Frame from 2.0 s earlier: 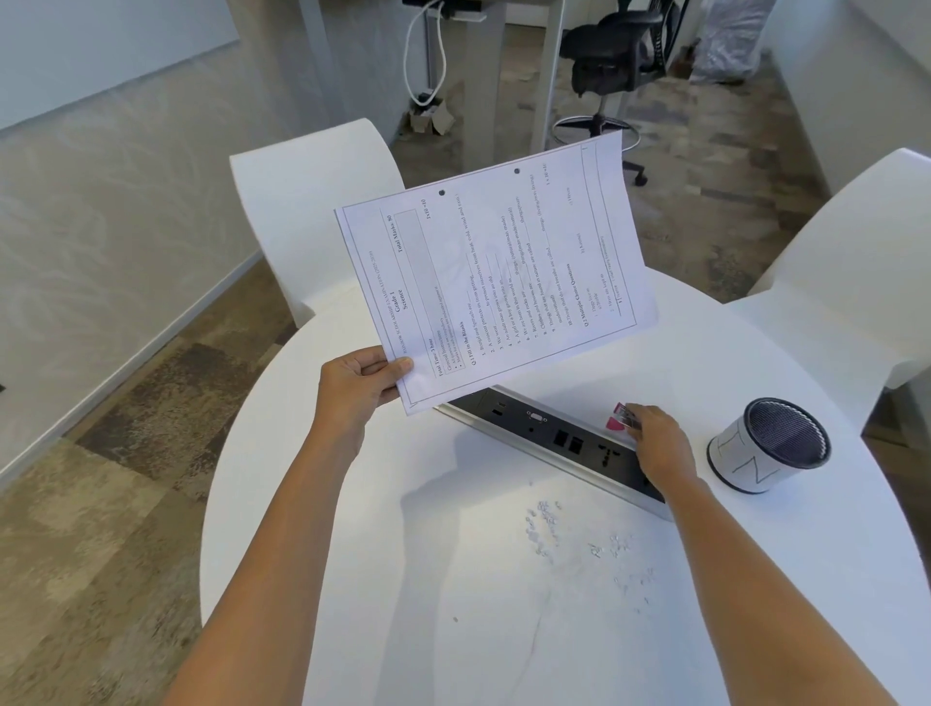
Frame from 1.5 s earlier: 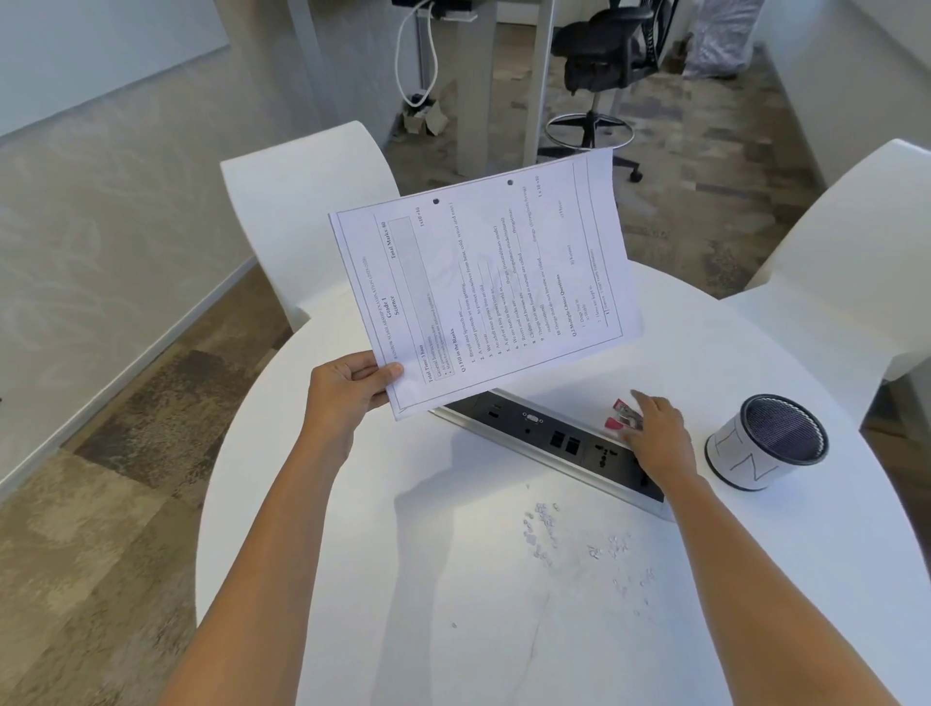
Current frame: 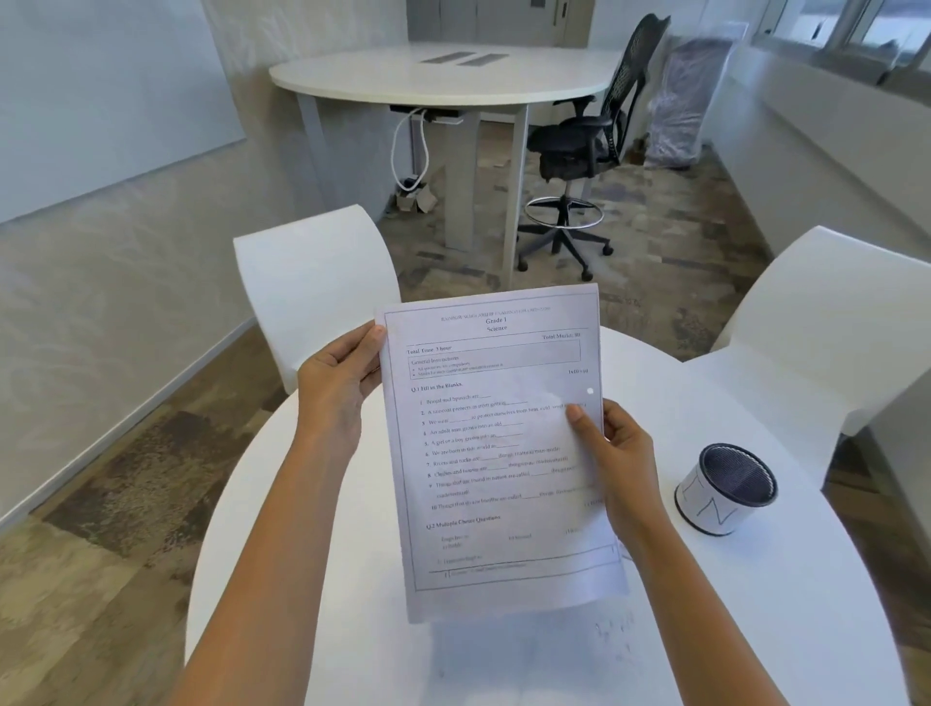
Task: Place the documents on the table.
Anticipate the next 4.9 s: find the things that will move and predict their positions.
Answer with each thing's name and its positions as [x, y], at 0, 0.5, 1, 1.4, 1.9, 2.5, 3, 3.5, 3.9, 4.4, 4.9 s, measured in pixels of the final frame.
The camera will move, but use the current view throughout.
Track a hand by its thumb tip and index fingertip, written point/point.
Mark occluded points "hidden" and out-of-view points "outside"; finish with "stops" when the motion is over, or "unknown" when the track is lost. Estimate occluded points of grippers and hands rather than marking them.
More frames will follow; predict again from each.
printed paper documents: [502, 451] [514, 424] [539, 383] [562, 393] [537, 282] [527, 418] [500, 413] [485, 402] [483, 399] [525, 375] [480, 362]
left hand: [383, 332]/[386, 321] [381, 276]/[388, 272] [370, 172]/[375, 175] [391, 129]/[397, 123] [491, 146]/[513, 128] [353, 176]/[351, 147] [333, 231]/[354, 238] [309, 218]/[324, 233] [308, 210]/[327, 234] [411, 238]/[486, 291] [457, 329]/[471, 321]
right hand: [571, 409]/[564, 409] [596, 380]/[586, 379] [684, 328]/[678, 307] [723, 306]/[743, 272] [587, 204]/[550, 141] [673, 224]/[660, 166] [682, 223]/[646, 183] [714, 189]/[659, 206] [641, 254]/[635, 217] [560, 308]/[544, 269] [517, 367]/[499, 336]

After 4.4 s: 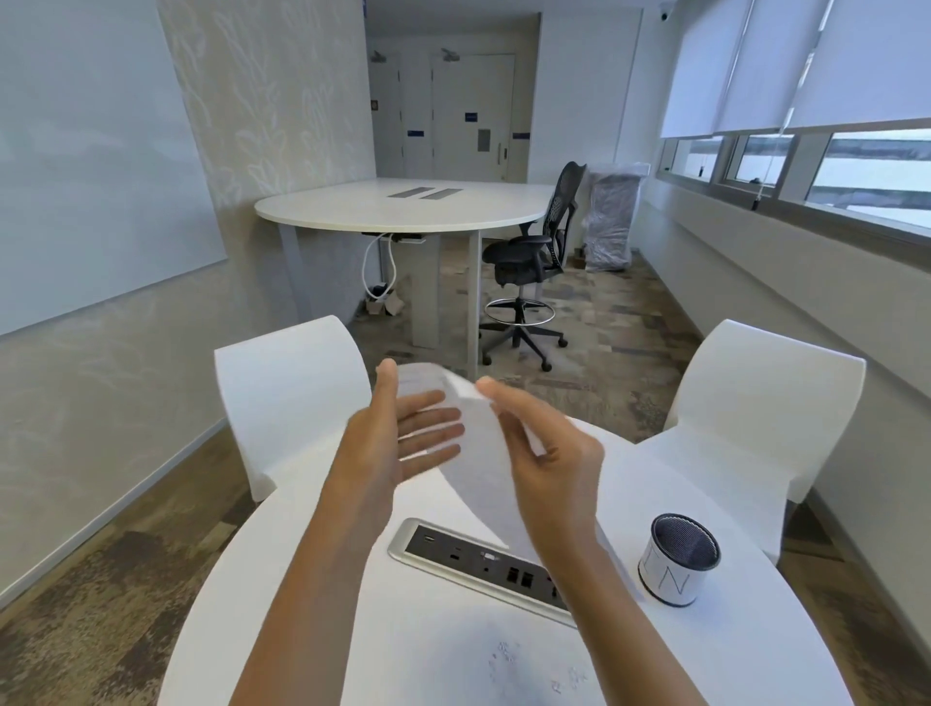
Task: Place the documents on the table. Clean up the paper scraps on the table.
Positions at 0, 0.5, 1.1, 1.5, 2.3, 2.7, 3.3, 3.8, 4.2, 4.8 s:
printed paper documents: [480, 459] [447, 453] [464, 428] [470, 471] [447, 474] stops
left hand: [391, 362]/[448, 396] [427, 426]/[438, 419] [401, 407]/[417, 400] [384, 466]/[384, 457] [353, 486]/[368, 468] [355, 487]/[366, 473] [362, 499]/[363, 491] [378, 506]/[361, 485] [398, 533]/[378, 535] [435, 630]/[426, 602]
right hand: [500, 407]/[486, 380] [475, 454]/[461, 430] [540, 485]/[530, 499] [547, 491]/[555, 484] [520, 516]/[519, 489] [513, 513]/[517, 492] [512, 515]/[515, 500] [511, 511]/[512, 500] [515, 540]/[517, 525] [533, 630]/[536, 601]

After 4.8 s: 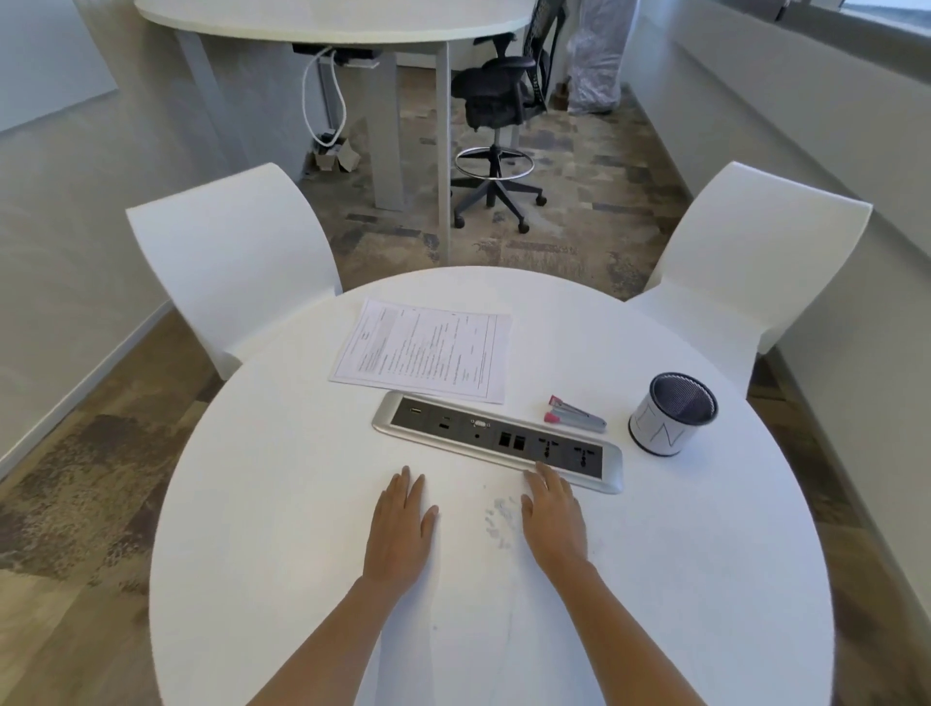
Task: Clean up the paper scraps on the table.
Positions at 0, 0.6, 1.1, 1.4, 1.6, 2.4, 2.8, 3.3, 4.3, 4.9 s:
small white paper scraps: [502, 521] [505, 543] [468, 567] [472, 573] [470, 575] [454, 561] [419, 525] [423, 532] [452, 556] [464, 574]
left hand: [431, 503]/[418, 473] [453, 541]/[455, 516] [457, 542]/[486, 553] [466, 553]/[497, 555] [465, 555]/[497, 551] [449, 541]/[478, 537] [415, 506]/[441, 499] [422, 512]/[448, 507] [449, 536]/[478, 534] [474, 557]/[484, 556]
right hand: [528, 491]/[529, 465] [497, 572]/[487, 563] [483, 561]/[467, 555] [490, 569]/[477, 556] [568, 541]/[565, 518] [535, 566]/[555, 510] outside/[402, 674] [515, 554]/[521, 530] [535, 585]/[521, 575] [486, 574]/[465, 568]

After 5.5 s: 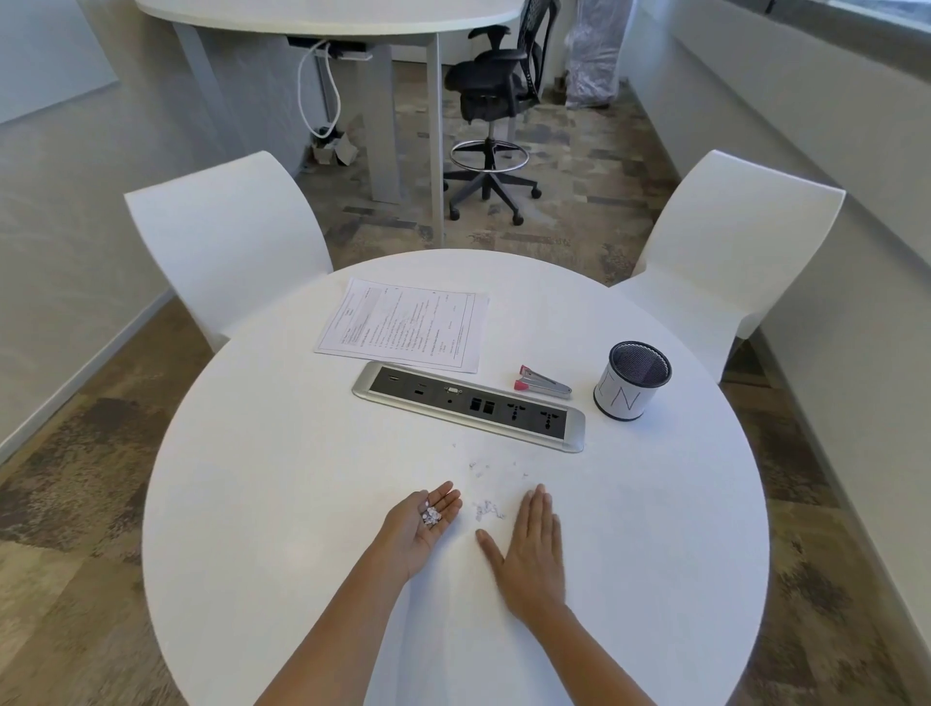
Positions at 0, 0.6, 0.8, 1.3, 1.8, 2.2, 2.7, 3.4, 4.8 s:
small white paper scraps: [429, 515] [426, 503] [428, 502] [437, 490] [442, 497] [448, 506] [450, 500] [439, 473] [424, 471]
left hand: [429, 496]/[454, 492] [427, 485]/[450, 481] [429, 482]/[451, 478] [437, 472]/[459, 468] [441, 479]/[464, 476] [446, 488]/[471, 487] [448, 483]/[473, 480] [438, 456]/[461, 452] [422, 453]/[444, 447]
right hand: [487, 518]/[528, 507] [485, 511]/[499, 482] [500, 486]/[510, 460] [502, 567]/[497, 501] [518, 565]/[508, 541] [478, 496]/[471, 485] [483, 486]/[486, 462] [469, 481]/[503, 451] [482, 513]/[469, 471]

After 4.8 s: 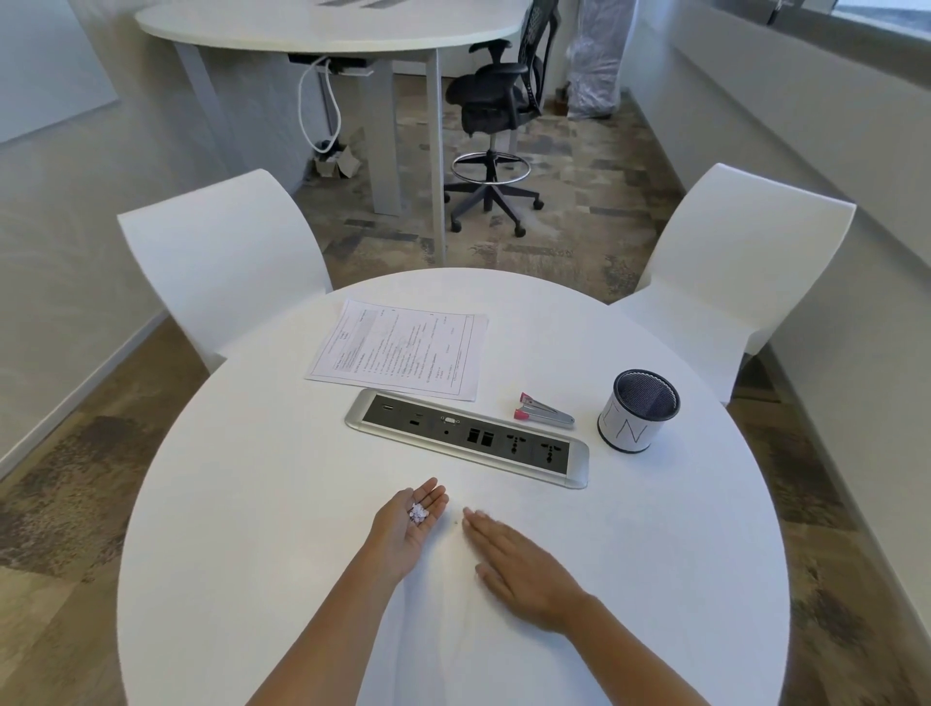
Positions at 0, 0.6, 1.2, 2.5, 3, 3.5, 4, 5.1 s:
small white paper scraps: [417, 512] [421, 511] [419, 517] [423, 517] [416, 514] [414, 515] [419, 518] [420, 532]
left hand: [415, 492]/[439, 486] [419, 491]/[443, 484] [416, 498]/[440, 492] [417, 500]/[442, 495] [411, 498]/[435, 490] [407, 498]/[430, 492] [413, 501]/[439, 494] [417, 514]/[440, 510]
right hand: [478, 562]/[464, 512] [454, 543]/[453, 498] [489, 581]/[479, 564] [497, 510]/[495, 487] [451, 540]/[462, 498] [477, 611]/[462, 586] [476, 554]/[458, 531] [461, 556]/[458, 550]

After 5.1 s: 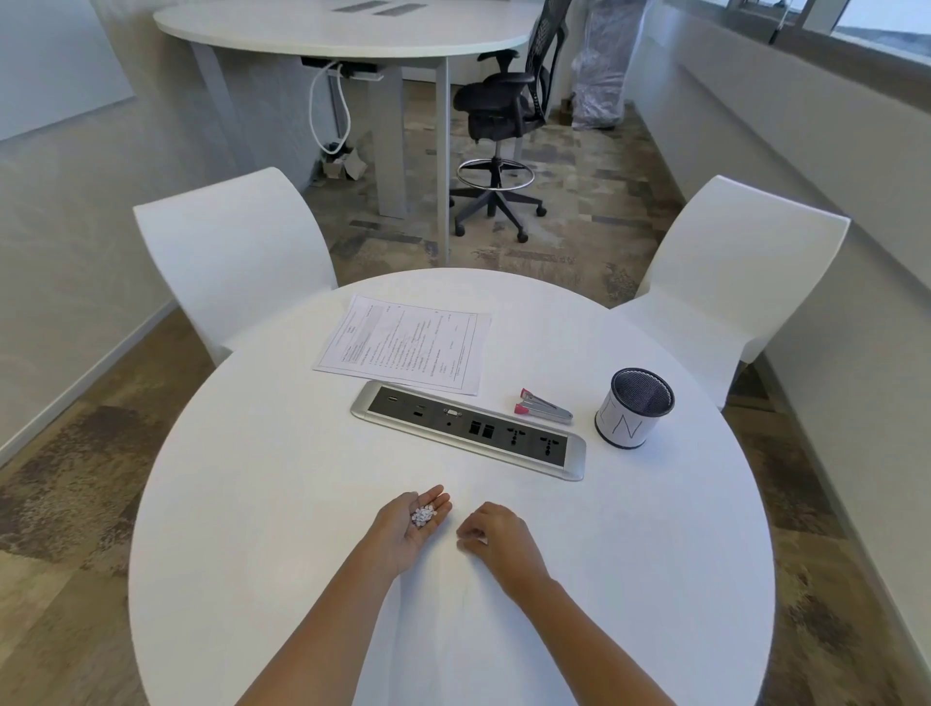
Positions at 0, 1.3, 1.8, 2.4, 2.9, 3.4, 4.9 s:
left hand: [419, 499]/[442, 495] [422, 509]/[446, 507] [433, 502]/[455, 504] [424, 499]/[442, 496] [428, 500]/[445, 496] [435, 503]/[450, 501] [578, 354]/[598, 351]
right hand: [461, 540]/[458, 534] [471, 522]/[472, 521] [459, 496]/[457, 502] [477, 514]/[478, 512] [475, 572]/[480, 547] [448, 490]/[445, 497] [608, 393]/[614, 377]

